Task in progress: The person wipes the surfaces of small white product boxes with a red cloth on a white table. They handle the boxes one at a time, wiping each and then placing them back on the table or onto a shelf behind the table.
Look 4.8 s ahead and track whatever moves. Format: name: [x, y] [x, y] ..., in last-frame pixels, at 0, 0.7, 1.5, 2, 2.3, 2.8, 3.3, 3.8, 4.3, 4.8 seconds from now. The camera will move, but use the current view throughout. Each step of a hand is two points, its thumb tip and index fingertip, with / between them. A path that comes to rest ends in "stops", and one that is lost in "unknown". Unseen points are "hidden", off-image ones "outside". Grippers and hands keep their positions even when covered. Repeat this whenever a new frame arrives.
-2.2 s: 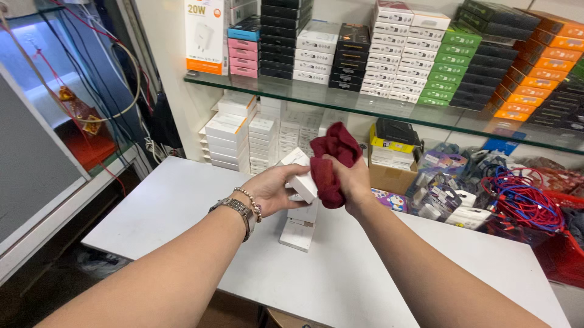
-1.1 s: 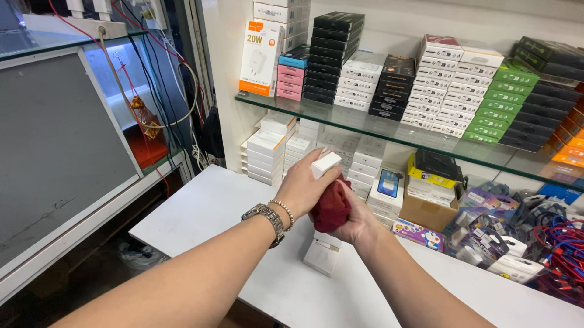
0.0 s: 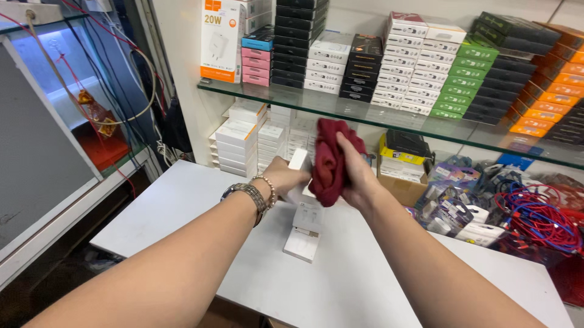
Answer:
red cloth: [332, 159] [355, 276] [355, 276] [355, 276] [355, 276] [355, 276] [355, 276] [366, 254] [364, 192] [386, 186]
small white box: [299, 173] [302, 211] [275, 143] [273, 131] stops
small white cable box: [308, 217] [308, 217] [308, 217] [308, 217] [308, 217] [308, 217] [308, 217] [321, 212] [338, 197] [353, 193]
left hand: [313, 178]/[301, 172] [295, 218]/[290, 199] [259, 152]/[259, 154] [275, 143]/[268, 137] [278, 142]/[272, 136] [281, 151]/[284, 153] [307, 211]/[297, 221] [318, 210]/[313, 211] [340, 185]/[344, 192] [350, 190]/[350, 181]
right hand: [338, 138]/[323, 144] [325, 206]/[323, 178] [283, 150]/[291, 147] [281, 137]/[290, 137] [283, 136]/[287, 134] [296, 145]/[298, 146] [336, 212]/[349, 208] [368, 246]/[373, 225] [359, 186]/[377, 181] [379, 166]/[376, 162]

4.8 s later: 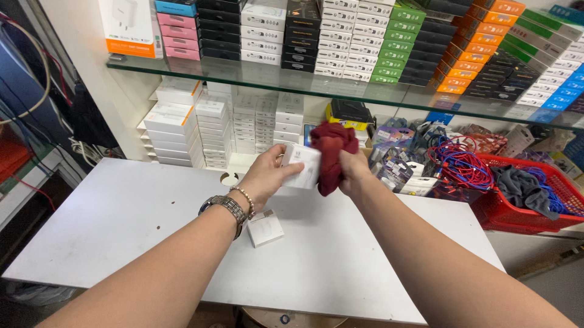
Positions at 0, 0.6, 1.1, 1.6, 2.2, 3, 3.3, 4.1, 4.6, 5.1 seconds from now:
red cloth: [332, 153] [309, 164] [289, 220] [319, 211] [314, 191] [303, 241] stops
small white cable box: [301, 167] [260, 160] [260, 223] [231, 221] [214, 230] [214, 230] [215, 234] [208, 194] [235, 183] [222, 167]
small white box with tan label: [266, 229] [266, 229] [266, 229] [266, 229] [294, 191] [221, 218] [220, 219] [229, 212] [258, 169] [230, 151]
left hand: [298, 163]/[298, 153] [253, 151]/[251, 161] [267, 215]/[265, 218] [241, 219]/[220, 204] [304, 210]/[288, 157] [213, 211]/[208, 207] [215, 217]/[209, 221] [221, 210]/[209, 199] [227, 181]/[224, 179] [220, 168]/[215, 151]
right hand: [324, 135]/[321, 130] [303, 156]/[304, 153] [284, 207]/[285, 206] [313, 196]/[314, 191] [303, 185]/[306, 172] [258, 198]/[270, 190] [226, 218]/[231, 219] [227, 201]/[230, 191] [266, 159]/[268, 157] [233, 166]/[238, 144]

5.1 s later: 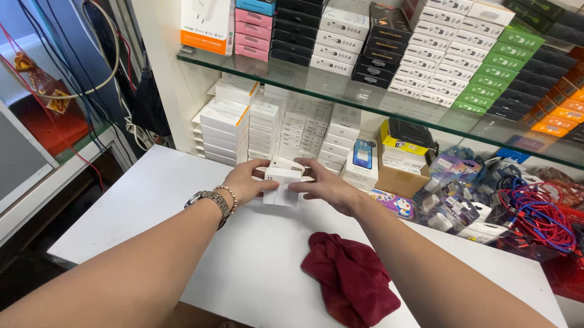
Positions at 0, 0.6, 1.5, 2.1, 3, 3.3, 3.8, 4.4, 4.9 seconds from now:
small white cable box: [281, 188] [290, 167] [283, 160] [288, 162] stops
small white box with tan label: [287, 169] [298, 153] [285, 154] [290, 153] stops
stack of white Samsung adapter boxes: [344, 125] [344, 125] [344, 125] [344, 125] [350, 136] [352, 137] [350, 156] [292, 201] [286, 220]
left hand: [276, 186]/[271, 165] [291, 170]/[291, 174] [285, 167]/[287, 168] [298, 161]/[301, 163] [340, 122]/[337, 136] [344, 128]/[335, 140] [342, 156]/[330, 175] [278, 207]/[271, 225] [277, 195]/[250, 190]
right hand: [293, 188]/[298, 163] [293, 166]/[306, 153] [285, 166]/[288, 167] [297, 162]/[295, 166] [367, 134]/[353, 146] [363, 137]/[352, 147] [363, 166]/[352, 175] [307, 216]/[295, 229] [314, 204]/[316, 215]

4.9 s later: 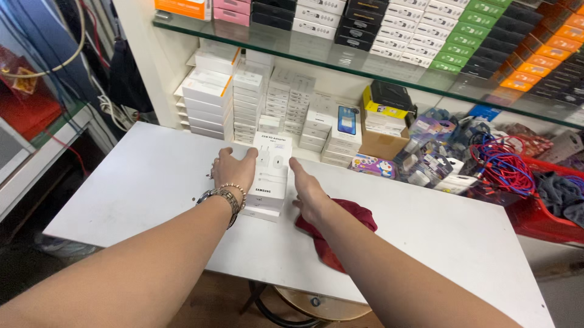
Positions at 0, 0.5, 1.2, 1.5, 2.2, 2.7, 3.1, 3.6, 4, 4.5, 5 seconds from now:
stack of white Samsung adapter boxes: [267, 175] [267, 175] [267, 175] [267, 175] [234, 179] [205, 153] stops
left hand: [256, 153]/[230, 152] [306, 121]/[295, 118] [306, 129]/[301, 130] [295, 118]/[291, 123] [235, 155]/[240, 166] [251, 125]/[235, 105] [304, 137]/[297, 144] [300, 141]/[300, 141] [299, 144]/[300, 144] [305, 146]/[303, 145] [306, 106]/[298, 121]
right hand: [293, 159]/[297, 172] [335, 146]/[333, 148] [308, 146]/[303, 155] [303, 144]/[295, 160] [260, 155]/[249, 171] [279, 146]/[273, 161] [325, 144]/[322, 145] [311, 143]/[316, 145] [303, 148]/[316, 144] [309, 145]/[307, 151] [310, 138]/[311, 141]

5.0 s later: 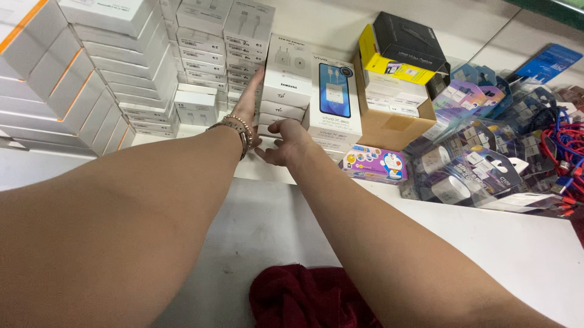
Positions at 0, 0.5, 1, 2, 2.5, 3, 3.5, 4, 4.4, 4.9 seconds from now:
red cloth: [310, 299] [310, 299] [310, 299] [310, 299] [310, 299] [310, 299] [310, 299] [310, 299] [310, 299] [324, 295]
stack of white Samsung adapter boxes: [285, 93] [287, 102] [279, 120] outside outside stops
white Samsung adapter box: [288, 69] [291, 75] [286, 79] [204, 267] [161, 289] [161, 289] [161, 289] [161, 289] [161, 289] [191, 275]
stack of slim white cable boxes: [245, 49] [245, 49] [245, 49] [245, 49] [245, 49] [250, 45] [250, 45] [250, 36] [252, 59] [252, 59]
left hand: [261, 72]/[253, 96] [281, 83]/[284, 101] [267, 79]/[281, 109] [191, 276]/[183, 278] [197, 105]/[182, 81] [238, 47]/[237, 51] [240, 42]/[242, 46] [247, 54]/[256, 56] [270, 92]/[276, 102] [247, 274]/[159, 176]
right hand: [272, 129]/[275, 130] [285, 135]/[286, 143] [319, 79]/[297, 120] [222, 314]/[246, 268] [272, 143]/[289, 156] [263, 66]/[268, 61] [268, 37]/[265, 44] [271, 44]/[266, 54] [270, 97]/[252, 90] outside/[332, 272]

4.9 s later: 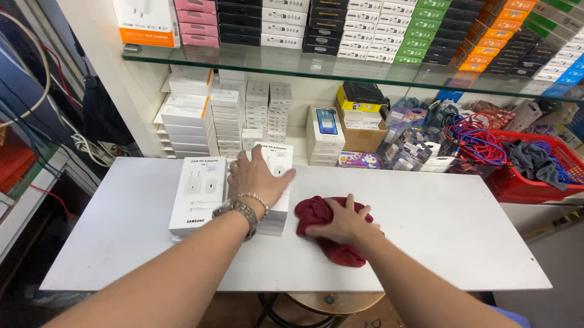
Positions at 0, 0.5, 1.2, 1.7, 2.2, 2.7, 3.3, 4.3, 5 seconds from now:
red cloth: [332, 228] [323, 164] [339, 142] [366, 133] [391, 129] [347, 161] [377, 172] [424, 161] [383, 149]
white Samsung adapter box: [273, 175] [312, 193] [336, 174] [342, 172] [362, 176] [302, 158] [324, 157] [398, 175] [384, 181]
left hand: [291, 177]/[258, 147] [322, 189]/[285, 132] [323, 124]/[346, 136] [359, 169]/[354, 149] [383, 164]/[375, 140] [271, 126]/[292, 134] [276, 131]/[305, 138] [409, 132]/[398, 146] [368, 104]/[391, 114]
right hand: [317, 233]/[331, 201] [322, 162]/[325, 146] [338, 148]/[351, 131] [372, 112]/[370, 106] [391, 106]/[375, 106] [361, 157]/[368, 138] [393, 141]/[386, 131] [432, 144]/[408, 147] [387, 145]/[390, 125]

